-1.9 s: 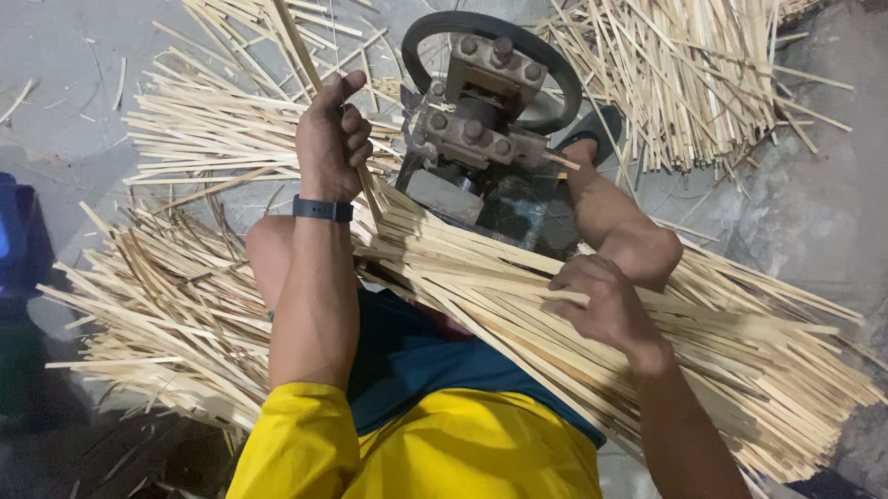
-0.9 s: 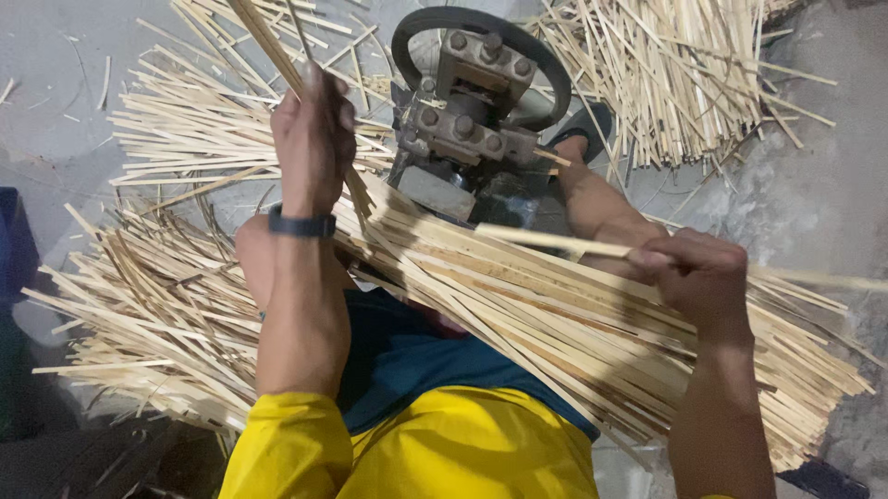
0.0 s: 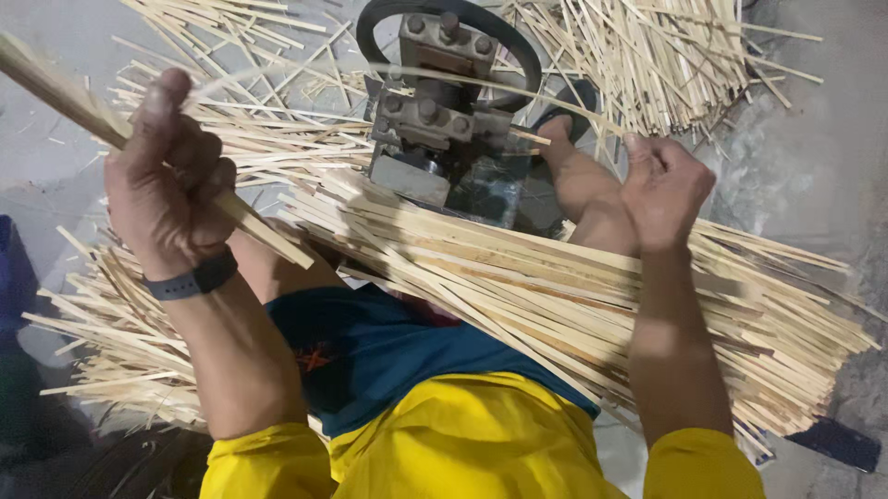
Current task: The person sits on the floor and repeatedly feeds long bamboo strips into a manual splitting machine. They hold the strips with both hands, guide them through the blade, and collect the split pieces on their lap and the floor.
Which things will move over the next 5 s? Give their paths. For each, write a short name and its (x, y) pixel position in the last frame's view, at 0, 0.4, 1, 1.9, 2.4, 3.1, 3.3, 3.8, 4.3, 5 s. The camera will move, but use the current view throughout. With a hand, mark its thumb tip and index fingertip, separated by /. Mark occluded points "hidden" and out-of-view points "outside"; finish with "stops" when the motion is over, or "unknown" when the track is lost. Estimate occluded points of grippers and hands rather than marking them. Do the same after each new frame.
bunch of split bamboo strips: (125, 136) (147, 103) (235, 106) (265, 108) stops
long bamboo strip: hidden hidden hidden (606, 234) (602, 250) (676, 202) (613, 179) hidden hidden hidden
long bamboo strip: hidden hidden hidden hidden hidden hidden hidden (594, 228) (576, 174) hidden
left hand: (154, 92)/(178, 102) (110, 76)/(154, 67) (241, 76)/(267, 80) (289, 74)/(297, 93) (290, 75)/(295, 95) (296, 75)/(302, 96) (296, 78)/(301, 98) stops
right hand: (637, 147)/(637, 142) (526, 243)/(527, 237) (632, 188)/(642, 187) (571, 235)/(576, 231) (559, 238)/(558, 237) (615, 180)/(621, 192) (553, 187)/(553, 175) (567, 222)/(567, 222) (561, 178)/(557, 165) (598, 217)/(602, 223)

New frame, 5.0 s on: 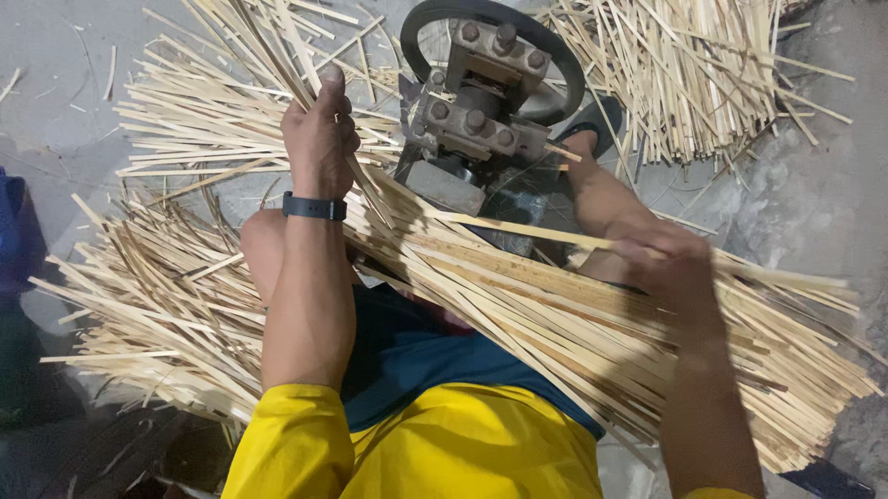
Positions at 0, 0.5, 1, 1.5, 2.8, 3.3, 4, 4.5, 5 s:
bunch of split bamboo strips: (305, 97) (306, 97) (308, 98) (314, 96) (315, 96) (318, 101) (319, 98) (324, 91) (278, 90)
long bamboo strip: (638, 249) (689, 273) (674, 260) (692, 229) hidden hidden hidden hidden hidden
long bamboo strip: hidden (675, 271) (667, 268) (634, 268) (635, 211) (410, 123) hidden hidden hidden
long bamboo strip: hidden hidden hidden hidden hidden hidden (606, 200) (405, 113) hidden
left hand: (332, 72)/(332, 95) (331, 70)/(330, 94) (337, 73)/(334, 95) (346, 75)/(342, 93) (345, 74)/(344, 90) (348, 74)/(347, 95) (349, 69)/(350, 88) (348, 65)/(361, 79) (281, 62)/(312, 68)
right hand: (620, 238)/(624, 244) (659, 264)/(658, 256) (656, 251)/(652, 250) (608, 204)/(598, 190) (552, 177)/(557, 183) (533, 258)/(536, 253) (591, 196)/(596, 186) (587, 216)/(589, 210) (634, 230)/(635, 243)

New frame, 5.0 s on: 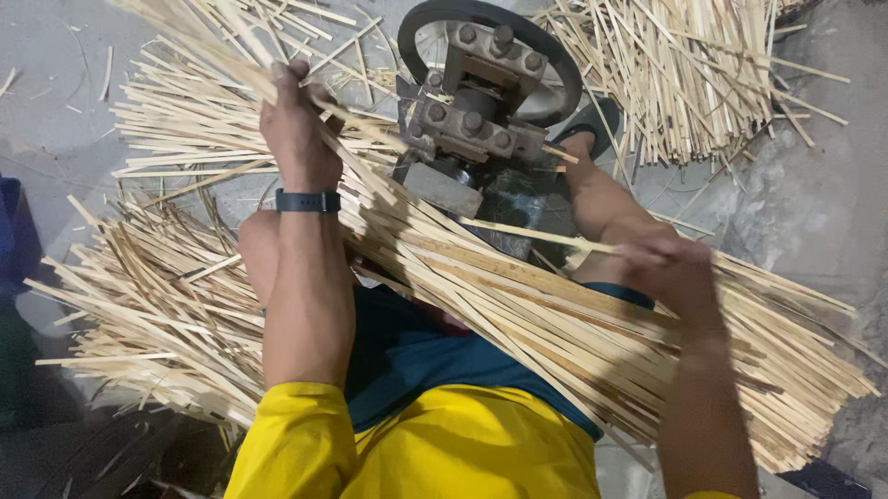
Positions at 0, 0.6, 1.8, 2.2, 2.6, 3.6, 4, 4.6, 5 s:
bunch of split bamboo strips: (275, 91) (300, 92) (305, 93) (307, 93) (308, 94) (309, 92) (313, 94) stops
long bamboo strip: (652, 256) (618, 191) hidden hidden hidden hidden hidden hidden hidden
long bamboo strip: hidden hidden (687, 226) (546, 168) hidden hidden hidden hidden hidden
long bamboo strip: hidden hidden hidden hidden (613, 272) (586, 192) hidden hidden hidden
long bamboo strip: hidden hidden hidden hidden hidden hidden (641, 246) (590, 193) hidden
left hand: (277, 64)/(309, 69) (306, 59)/(330, 77) (324, 59)/(331, 87) (328, 63)/(327, 92) (330, 63)/(329, 91) (331, 64)/(332, 92) (336, 63)/(337, 90) (352, 65)/(351, 73) (342, 64)/(350, 87)
right hand: (631, 231)/(632, 245) (525, 231)/(531, 224) (679, 213)/(686, 223) (554, 238)/(562, 223) (564, 258)/(564, 254) (537, 234)/(544, 227) (614, 232)/(615, 235) (585, 188)/(588, 185) (560, 259)/(568, 254)

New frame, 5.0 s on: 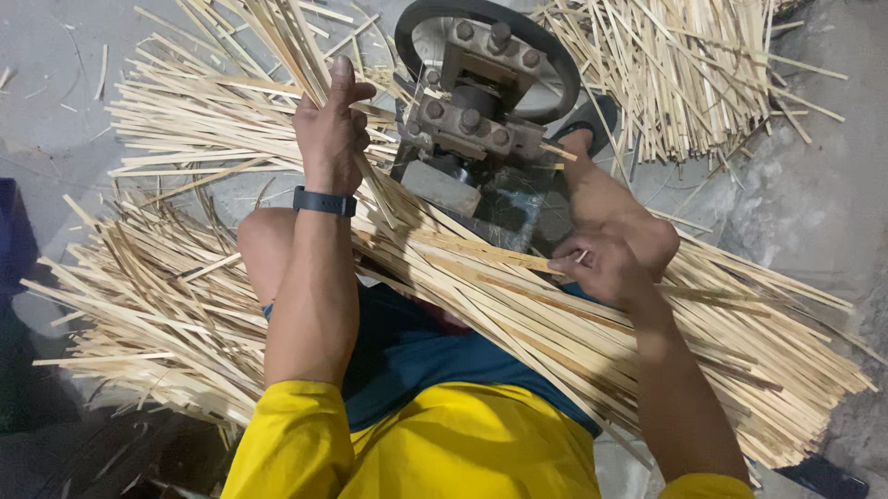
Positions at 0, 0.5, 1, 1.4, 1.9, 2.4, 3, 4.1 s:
long bamboo strip: (590, 270) (685, 228) (579, 188) hidden hidden hidden hidden hidden
long bamboo strip: hidden hidden hidden (606, 261) (644, 211) (439, 128) hidden hidden
long bamboo strip: hidden hidden hidden hidden hidden hidden (588, 271) (611, 203)
right hand: (559, 257)/(566, 252) (685, 228)/(686, 237) (566, 210)/(575, 194) (577, 257)/(583, 245) (608, 198)/(610, 189) (584, 222)/(592, 202) (560, 260)/(566, 252) (622, 203)/(620, 207)

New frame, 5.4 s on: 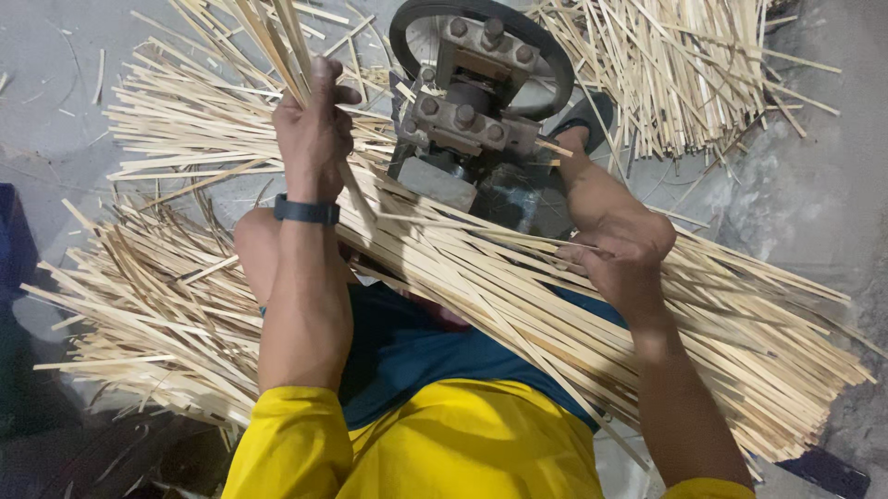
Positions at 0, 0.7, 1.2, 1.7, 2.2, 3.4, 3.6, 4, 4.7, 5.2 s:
bunch of split bamboo strips: (301, 89) (279, 90) (283, 90) (297, 91) (295, 98) (314, 99) (286, 94) (288, 85) (152, 83) (52, 150)
long bamboo strip: (590, 247) (608, 191) hidden hidden hidden hidden hidden hidden hidden hidden
long bamboo strip: hidden hidden (597, 251) (646, 209) (621, 211) (257, 62) (219, 61) hidden hidden hidden
long bamboo strip: hidden hidden hidden hidden hidden (608, 248) (650, 246) (623, 203) (394, 135) (214, 81)
long bamboo strip: hidden hidden hidden hidden hidden hidden hidden hidden (589, 262) (683, 238)
left hand: (321, 62)/(336, 80) (295, 62)/(317, 76) (291, 61)/(322, 74) (316, 63)/(331, 83) (330, 71)/(327, 87) (346, 81)/(356, 82) (302, 70)/(321, 72) (310, 59)/(327, 74) (150, 81)/(208, 77) (26, 93)/outside
right hand: (565, 250)/(579, 244) (614, 192)/(615, 193) (571, 244)/(573, 243) (597, 184)/(605, 188) (597, 199)/(602, 195) (570, 244)/(574, 234) (614, 237)/(618, 238) (601, 193)/(603, 189) (556, 265)/(564, 256) (688, 238)/(697, 239)

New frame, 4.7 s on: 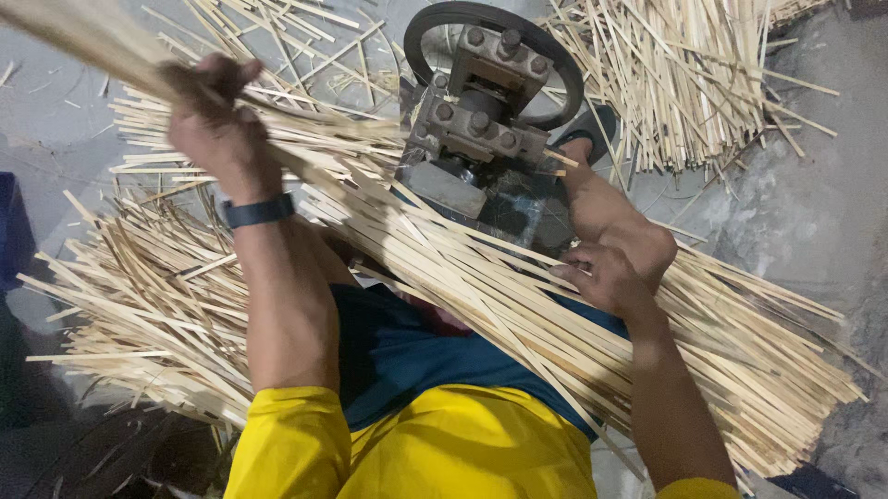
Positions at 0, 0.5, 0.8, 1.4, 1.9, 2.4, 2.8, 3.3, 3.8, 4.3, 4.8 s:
bunch of split bamboo strips: (166, 78) (61, 140) (54, 252) (19, 285) (65, 216) (211, 87) (242, 87) (306, 88) (317, 79) (274, 88) (317, 85)
long bamboo strip: (402, 138) (226, 78) (200, 107) hidden hidden hidden hidden hidden hidden hidden hidden
long bamboo strip: (590, 272) (683, 251) (705, 243) (643, 218) hidden hidden hidden hidden hidden hidden hidden
long bamboo strip: hidden hidden hidden hidden hidden (600, 265) (631, 261) (605, 204) (366, 103) hidden hidden
long bamboo strip: hidden hidden hidden hidden hidden hidden hidden hidden hidden (680, 237) (530, 172)
left hand: (165, 76)/(221, 74) (39, 82)/outside (16, 188)/outside (61, 225)/(42, 215) outside (180, 38)/(218, 27) (244, 54)/(273, 49) (335, 63)/(341, 87) (337, 59)/(359, 73) (286, 52)/(311, 69) (347, 63)/(363, 84)
right hand: (557, 273)/(565, 265) (688, 251)/(697, 252) (721, 247)/(732, 249) (659, 224)/(668, 223) (564, 250)/(582, 230) (582, 262)/(583, 256) (625, 254)/(627, 255) (608, 200)/(617, 213) (569, 246)/(577, 246) (667, 239)/(670, 236) (595, 203)/(598, 194)

